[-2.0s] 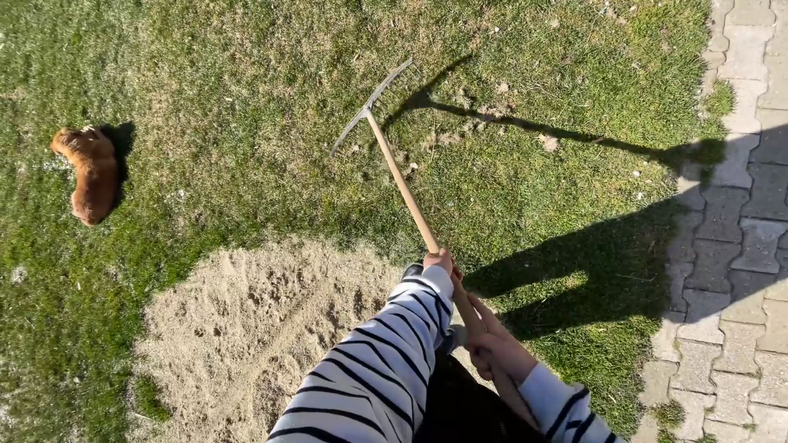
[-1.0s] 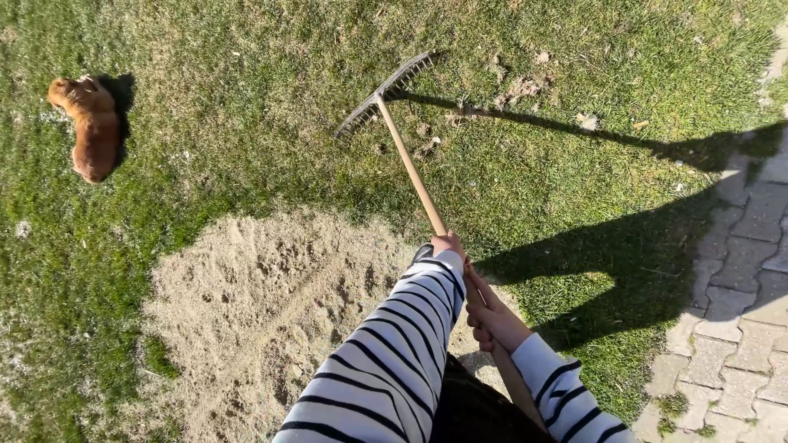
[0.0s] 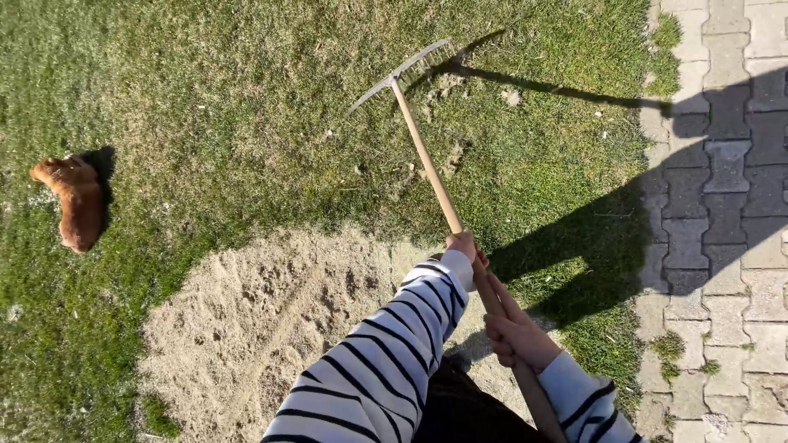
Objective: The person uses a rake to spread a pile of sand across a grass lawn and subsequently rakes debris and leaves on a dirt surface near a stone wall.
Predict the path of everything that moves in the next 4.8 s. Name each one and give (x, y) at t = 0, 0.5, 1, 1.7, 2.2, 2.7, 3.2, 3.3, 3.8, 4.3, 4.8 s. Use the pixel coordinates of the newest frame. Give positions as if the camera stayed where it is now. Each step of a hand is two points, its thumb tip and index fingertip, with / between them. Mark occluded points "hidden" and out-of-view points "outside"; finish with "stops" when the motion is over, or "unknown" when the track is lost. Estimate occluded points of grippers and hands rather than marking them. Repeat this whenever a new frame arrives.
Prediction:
wooden-handled metal rake: (442, 197) (462, 138) (465, 199) (479, 290) (446, 166) (445, 192) (479, 265) (489, 281) (421, 246) (361, 219) (384, 244)
clump of dry leaves and debris: (448, 86) (448, 86) (458, 100) (463, 175) (458, 183) stops
left hand: (467, 234)/(467, 239) (480, 161)/(477, 177) (478, 232)/(474, 246) (502, 326)/(508, 340) (473, 189)/(471, 205) (468, 220)/(465, 233) (503, 292)/(497, 302) (515, 307)/(507, 315) (450, 263)/(450, 269) (385, 230)/(391, 249) (415, 265)/(408, 282)
right hand: (485, 319)/(489, 275) (478, 185)/(483, 168) (499, 307)/(501, 282) outside/(544, 412) (484, 241)/(484, 214) (492, 270)/(490, 250) (563, 394)/(554, 364) (584, 427)/(574, 389) (498, 349)/(489, 313) (396, 254)/(399, 242) (450, 310)/(447, 295)

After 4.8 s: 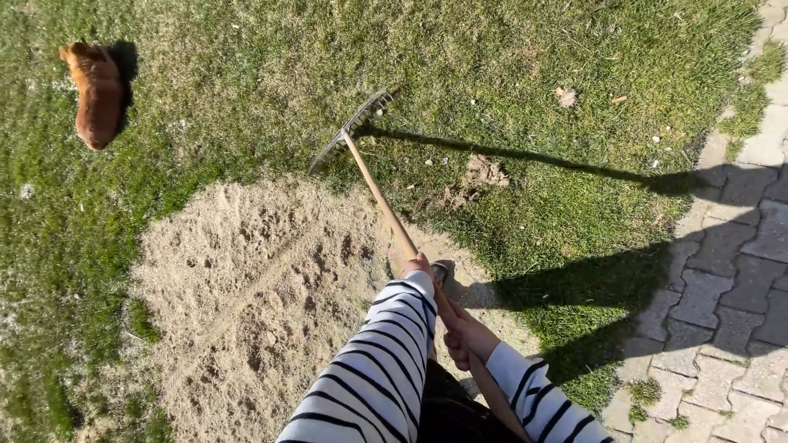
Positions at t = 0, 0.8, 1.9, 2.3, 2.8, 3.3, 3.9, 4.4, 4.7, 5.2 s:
wooden-handled metal rake: (394, 221) (482, 341) (502, 320) (507, 395) (489, 370) (466, 256) (478, 316) (468, 391) (476, 368) (427, 365)
clump of dry leaves and debris: (480, 177) (484, 218) (501, 268) (496, 270) (490, 240) stops
left hand: (420, 248)/(409, 263) (502, 374)/(503, 381) (520, 344)/(504, 349) (515, 417)/(510, 422) (497, 377)/(495, 384) (488, 279)/(487, 297) (497, 349)/(485, 353) (487, 427)/(491, 425) (493, 384)/(490, 397) (447, 388)/(448, 397)
right hand: (444, 313)/(445, 294) outside outside/(534, 434) outside outside (484, 335)/(489, 313) (502, 431)/outside outside outside outside

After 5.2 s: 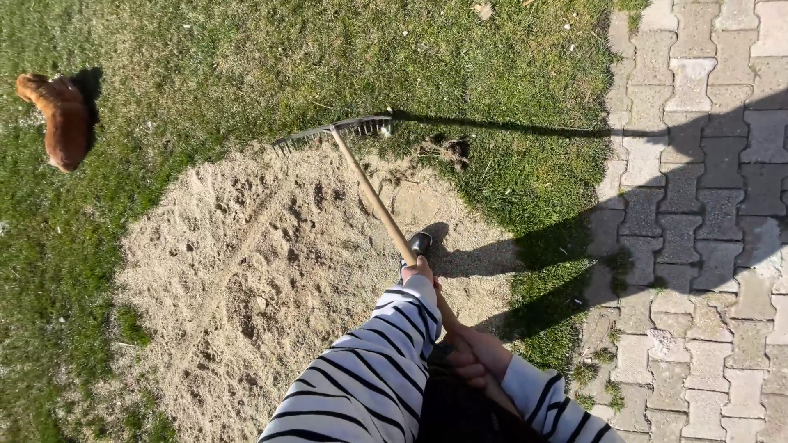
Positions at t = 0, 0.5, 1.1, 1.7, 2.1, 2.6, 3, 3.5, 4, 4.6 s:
wooden-handled metal rake: (389, 223) (393, 213) (395, 221) (385, 235) (366, 251) (359, 244) (386, 228) (476, 112) (533, 54) (522, 140)
pale dry leaf: (483, 11) (483, 11) (483, 11) (483, 11) (483, 11) (483, 11) (483, 11) (483, 11) (483, 11) (507, 32)
left hand: (419, 259)/(422, 268) (414, 233)/(424, 246) (426, 247)/(429, 259) (422, 256)/(425, 267) (416, 264)/(419, 274) (405, 246)/(426, 278) (424, 250)/(427, 266) (493, 154)/(494, 167) (546, 90)/(537, 105) (530, 179)/(513, 194)
right hand: (450, 319)/(449, 348) (440, 284)/(435, 308) (444, 306)/(450, 324) (443, 314)/(453, 338) (430, 326)/(437, 354) (422, 314)/(439, 341) (445, 313)/(450, 337) (504, 177)/(493, 202) (541, 102)/(542, 88) (532, 227)/(538, 207)

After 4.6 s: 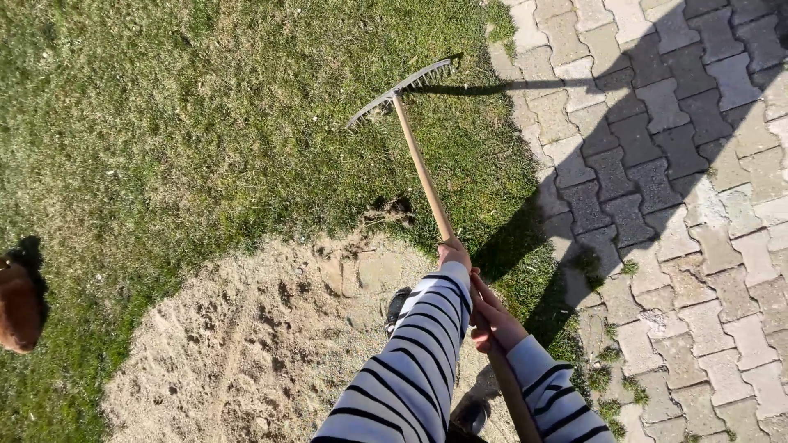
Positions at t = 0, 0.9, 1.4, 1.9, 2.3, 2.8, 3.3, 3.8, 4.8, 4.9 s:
wooden-handled metal rake: (437, 208) (468, 354) (376, 251) (359, 205) (376, 227) (426, 311) (454, 382) (454, 270) (483, 336) (477, 347)
clump of dry leaves and debris: (390, 213) (384, 253) (351, 250) (351, 250) (351, 250) (351, 250) (362, 278) stops
pale dry leaf: (400, 95) (382, 153) (382, 153) (382, 153) (382, 153) (386, 175) hidden hidden hidden hidden
left hand: (461, 236)/(453, 252) (515, 403)/(514, 401) (409, 257)/(418, 271) (387, 217)/(391, 235) (402, 247)/(409, 264) (458, 326)/(455, 336) (504, 416)/(508, 421) (497, 296)/(489, 303) (511, 356)/(500, 361) (511, 365)/(501, 371)
right hand: (472, 297)/(473, 272) outside (436, 339)/(430, 306) (387, 243)/(386, 226) (419, 293)/(418, 271) (500, 430)/(492, 399) outside (503, 366)/(500, 330) outside outside

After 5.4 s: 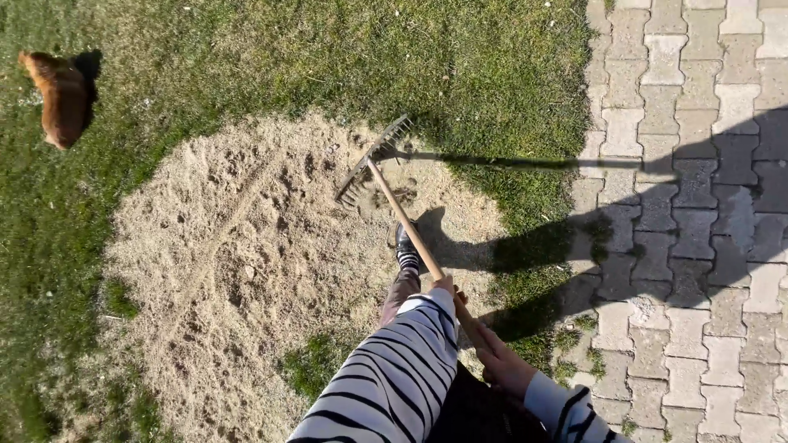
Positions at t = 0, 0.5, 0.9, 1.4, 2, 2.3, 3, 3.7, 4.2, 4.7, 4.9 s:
wooden-handled metal rake: (417, 242) (385, 175) (349, 152) (300, 100) (305, 3) outside outside outside outside outside outside
clump of dry leaves and debris: (387, 187) (376, 168) (376, 168) (376, 168) hidden hidden hidden hidden hidden hidden hidden
left hand: (449, 275)/(450, 282) (422, 203)/(427, 214) (387, 171)/(391, 183) (345, 122)/(353, 132) (357, 39)/(365, 44) outside outside outside outside outside outside
right hand: (477, 352)/(476, 323) (463, 283)/(464, 250) (411, 209)/(419, 197) (365, 122)/(377, 133) (393, 29)/(392, 37) outside outside outside outside outside outside

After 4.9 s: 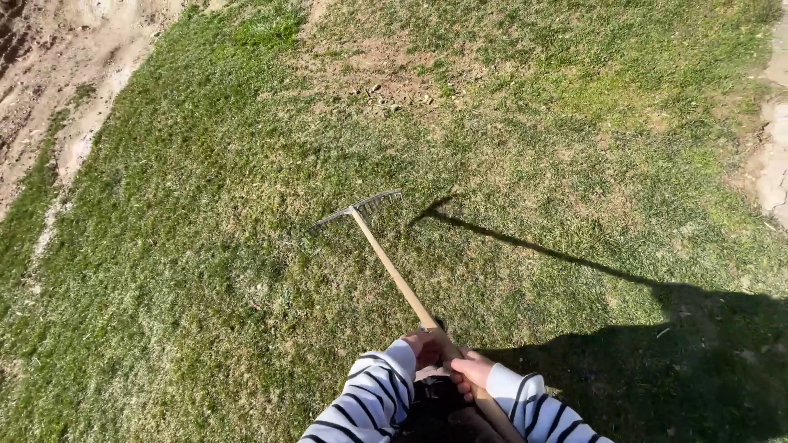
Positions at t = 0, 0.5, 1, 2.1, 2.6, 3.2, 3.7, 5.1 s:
wooden-handled metal rake: (408, 293) (418, 181) (420, 123) (496, 29) (447, 43) (397, 73) (420, 66) (356, 58)
left hand: (437, 332)/(436, 332) (425, 212)/(430, 210) (420, 147)/(425, 150) (407, 74)/(412, 75) (408, 10)/(412, 23) (348, 93)/(343, 103) (390, 67)/(394, 79) (332, 74)/(334, 75)
right hand: (449, 362)/(447, 360) (436, 221)/(441, 225) (425, 152)/(430, 158) (491, 49)/(490, 49) (439, 45)/(438, 53) (353, 105)/(356, 122) (408, 84)/(411, 91) (347, 60)/(350, 63)

